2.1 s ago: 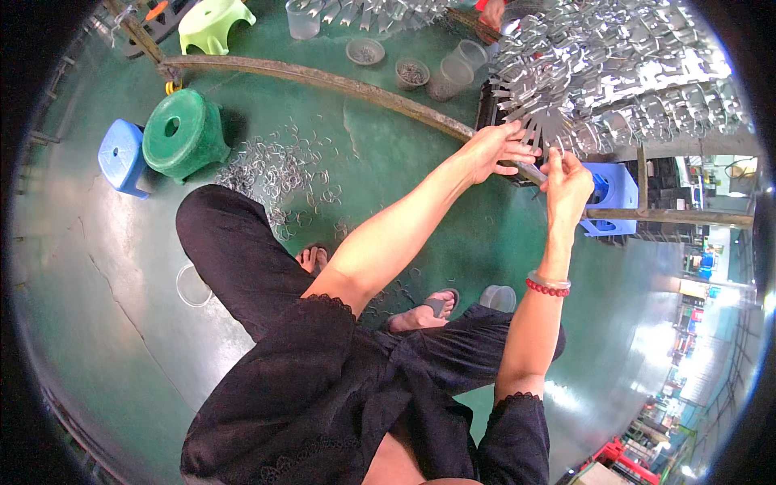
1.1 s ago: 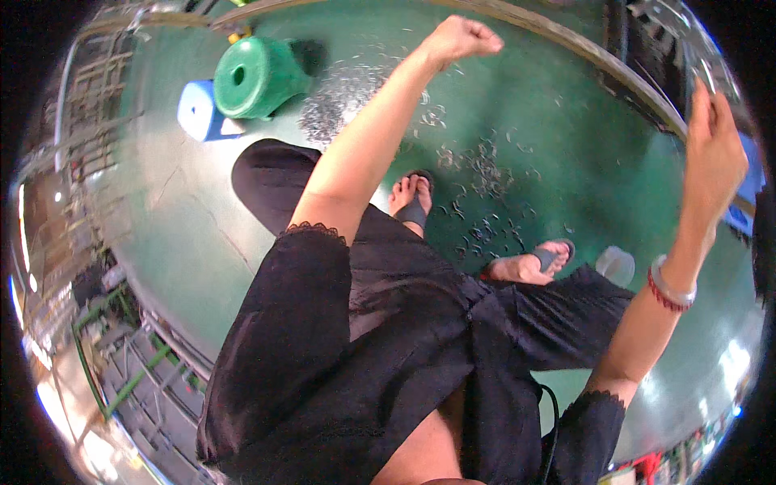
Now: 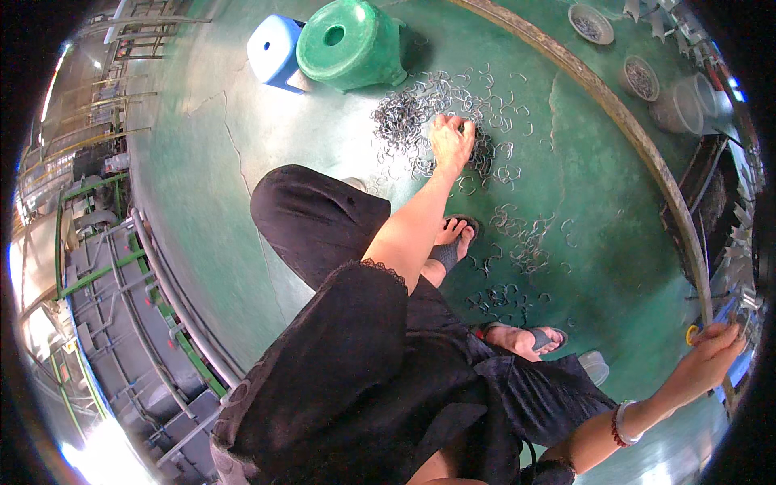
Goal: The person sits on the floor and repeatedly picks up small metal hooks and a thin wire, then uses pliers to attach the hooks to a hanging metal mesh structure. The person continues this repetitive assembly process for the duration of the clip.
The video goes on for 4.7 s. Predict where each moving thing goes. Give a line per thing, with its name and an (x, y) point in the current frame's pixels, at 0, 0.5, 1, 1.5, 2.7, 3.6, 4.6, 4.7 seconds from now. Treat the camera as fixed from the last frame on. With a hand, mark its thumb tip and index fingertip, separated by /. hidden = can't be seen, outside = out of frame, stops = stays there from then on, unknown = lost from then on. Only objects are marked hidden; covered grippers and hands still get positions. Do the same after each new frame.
hanging rack of silver metal parts: (740, 261) (741, 281) (747, 274) (753, 281) hidden hidden hidden hidden
small curved metal hook: hidden hidden hidden hidden (632, 222) (699, 329) (733, 277) (739, 273)
left hand: (466, 127)/(462, 127) (466, 125)/(463, 119) (451, 99)/(450, 91) (456, 88)/(453, 85) (635, 211)/(639, 204) (690, 329)/(687, 328) (736, 242)/(729, 251) (740, 249)/(732, 257)
right hand: (733, 325)/(719, 331) (729, 337)/(714, 344) (732, 335)/(717, 341) (732, 336)/(717, 346) (734, 317)/(721, 313) (699, 355)/(704, 348) (736, 302)/(728, 310) (740, 295)/(733, 301)

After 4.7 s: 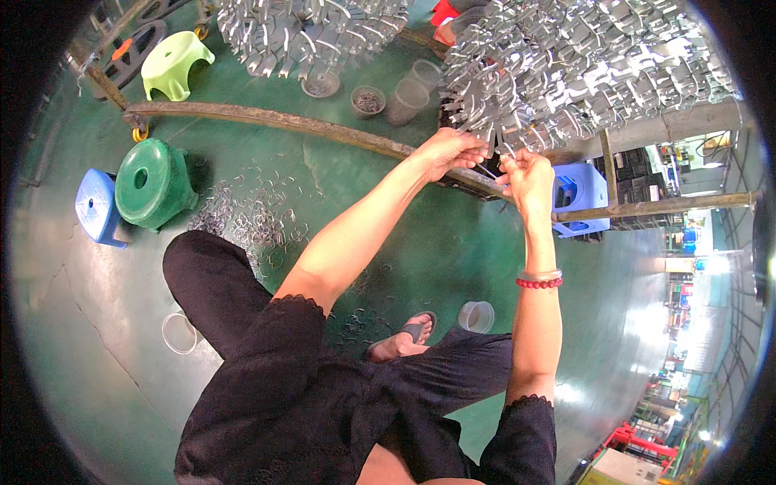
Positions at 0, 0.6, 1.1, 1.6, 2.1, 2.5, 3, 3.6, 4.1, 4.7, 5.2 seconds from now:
hanging rack of silver metal parts: (582, 70) (581, 78) (586, 78) (588, 66) (595, 56) (601, 64) (589, 75) (574, 72) (523, 105) (504, 116) (502, 123)
left hand: (483, 139)/(485, 149) (490, 148)/(491, 154) (492, 154)/(491, 159) (491, 153)/(489, 159) (478, 152)/(480, 162) (477, 166)/(478, 185) (481, 175)/(485, 187) (468, 160)/(476, 164) (365, 196)/(367, 199) (253, 194)/(251, 193) (278, 180)/(275, 178)
right hand: (505, 158)/(505, 166) (506, 161)/(506, 175) (506, 163)/(504, 175) (514, 166)/(515, 165) (479, 139)/(480, 135) (496, 168)/(491, 162) (502, 181)/(496, 162) (497, 156)/(500, 162) (523, 171)/(528, 173) stops

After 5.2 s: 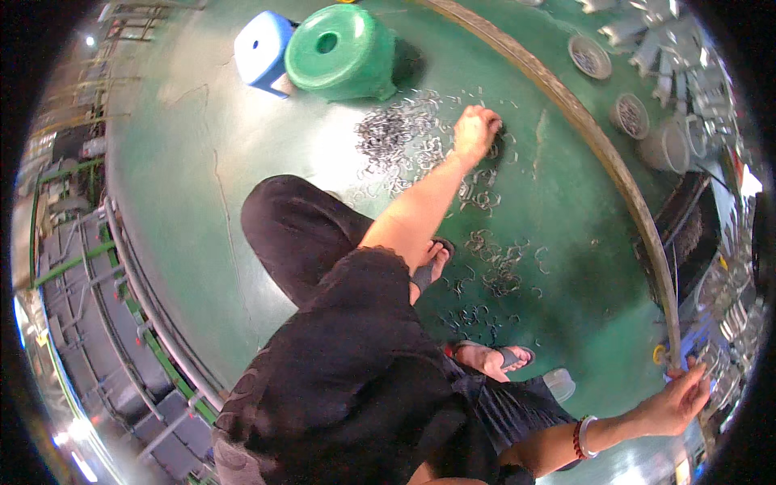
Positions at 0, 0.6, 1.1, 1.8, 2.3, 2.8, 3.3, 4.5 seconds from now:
hanging rack of silver metal parts: (731, 303) (730, 317) (729, 324) (729, 316) (725, 320) (723, 317) (742, 291) (739, 302)
left hand: (498, 126)/(496, 122) (407, 78)/(403, 76) (422, 109)/(418, 104) (437, 97)/(436, 94) (439, 99)/(438, 94) (449, 112)/(448, 110) (476, 163)/(478, 160) (475, 148)/(476, 145)
right hand: (701, 365)/(700, 366) (700, 376)/(696, 373) (700, 373)/(697, 372) (700, 375)/(698, 375) (700, 371)/(699, 371) (701, 367)/(700, 368) (705, 349)/(705, 349) (699, 362)/(698, 360)

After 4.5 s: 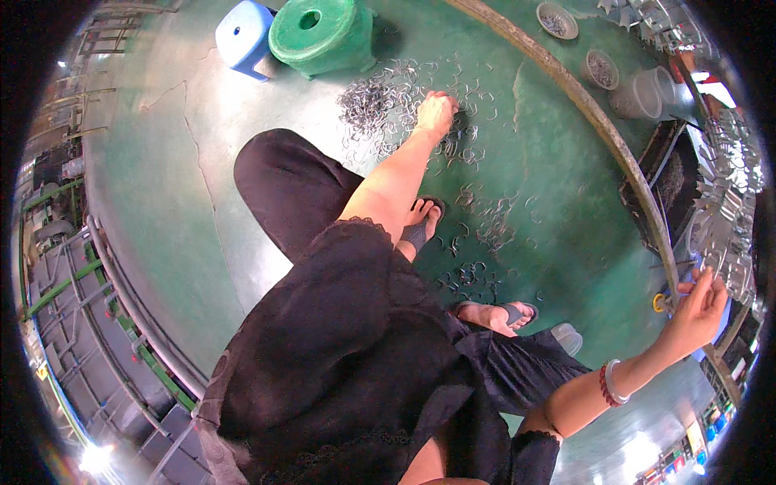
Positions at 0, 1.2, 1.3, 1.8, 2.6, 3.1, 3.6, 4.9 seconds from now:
small curved metal hook: hidden hidden (582, 165) (690, 255) (687, 260) (702, 222) (701, 233) hidden
left hand: (452, 112)/(453, 109) (484, 93)/(487, 91) (576, 163)/(578, 162) (688, 250)/(687, 252) (681, 257)/(676, 263) (703, 205)/(697, 213) (702, 220)/(698, 226) (693, 217)/(690, 223)
right hand: (707, 269)/(706, 271) (707, 257)/(704, 255) (708, 262)/(704, 260) (700, 272)/(693, 270) (692, 267)/(687, 267) (703, 240)/(704, 245) (704, 248)/(702, 257) (705, 258)/(705, 259)

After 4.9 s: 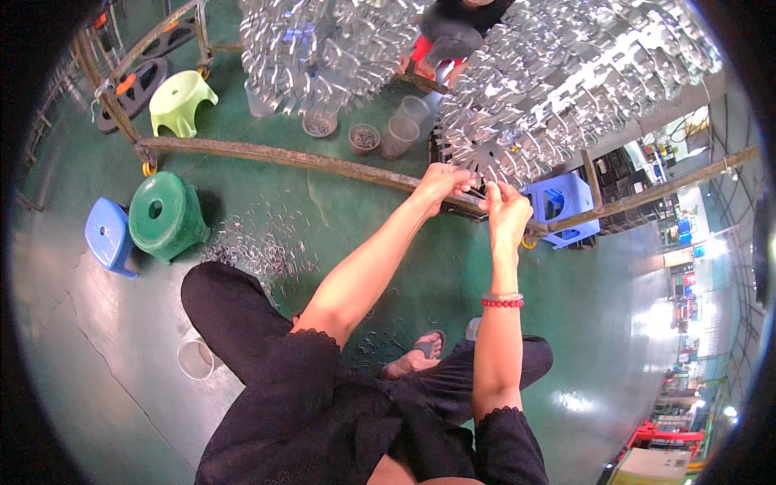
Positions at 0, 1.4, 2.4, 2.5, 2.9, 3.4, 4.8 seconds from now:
hanging rack of silver metal parts: (570, 85) (562, 66) (543, 96) (539, 86) (504, 130) (491, 133) (512, 111)
left hand: (469, 173)/(473, 178) (418, 101)/(442, 112) (420, 119)/(437, 122) (420, 121)/(438, 122) (428, 123)/(458, 126) (485, 203)/(481, 200) (283, 247)/(279, 244)
right hand: (492, 184)/(498, 184) (444, 151)/(465, 146) (491, 188)/(490, 170) (486, 191)/(479, 179) (506, 188)/(495, 184) (497, 195)/(489, 207) (505, 209)/(505, 220)

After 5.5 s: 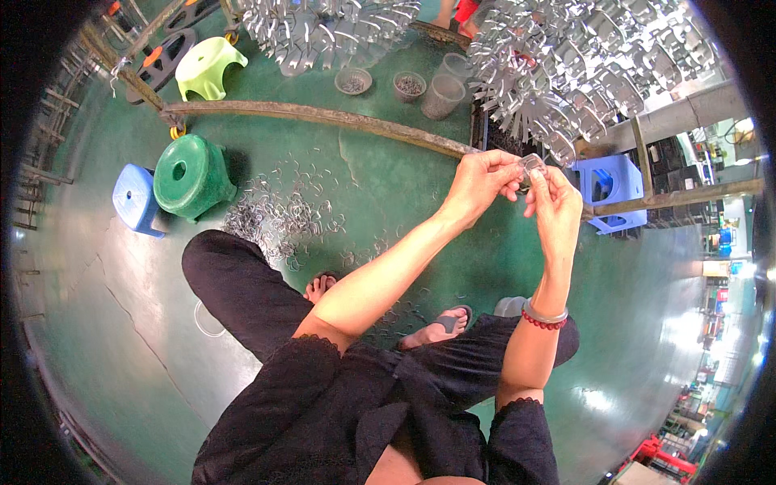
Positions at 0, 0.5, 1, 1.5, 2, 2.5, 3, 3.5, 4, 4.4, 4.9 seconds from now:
hanging rack of silver metal parts: (582, 67) (574, 66) (588, 49) (604, 37) (587, 67) (566, 101) (542, 137) (528, 107) (555, 91) (565, 75) (593, 43)
small curved metal hook: (523, 167) (521, 177) (513, 142) (523, 127) hidden hidden hidden hidden hidden hidden hidden
left hand: (519, 169)/(522, 167) (517, 182)/(518, 186) (491, 137)/(497, 137) (512, 121)/(514, 126) (510, 152)/(511, 159) (371, 230)/(369, 222) (368, 235)/(365, 230) (385, 233)/(385, 226) (502, 176)/(505, 172) (511, 173)/(514, 172) (518, 176)/(519, 178)
right hand: (534, 173)/(528, 175) (531, 181)/(531, 174) (529, 143)/(534, 141) (532, 133)/(537, 134) (523, 155)/(527, 150) (535, 165)/(540, 168) (532, 158)/(541, 146) (539, 151)/(546, 142) (533, 169)/(529, 167) (537, 175)/(533, 176) (535, 172)/(532, 168)

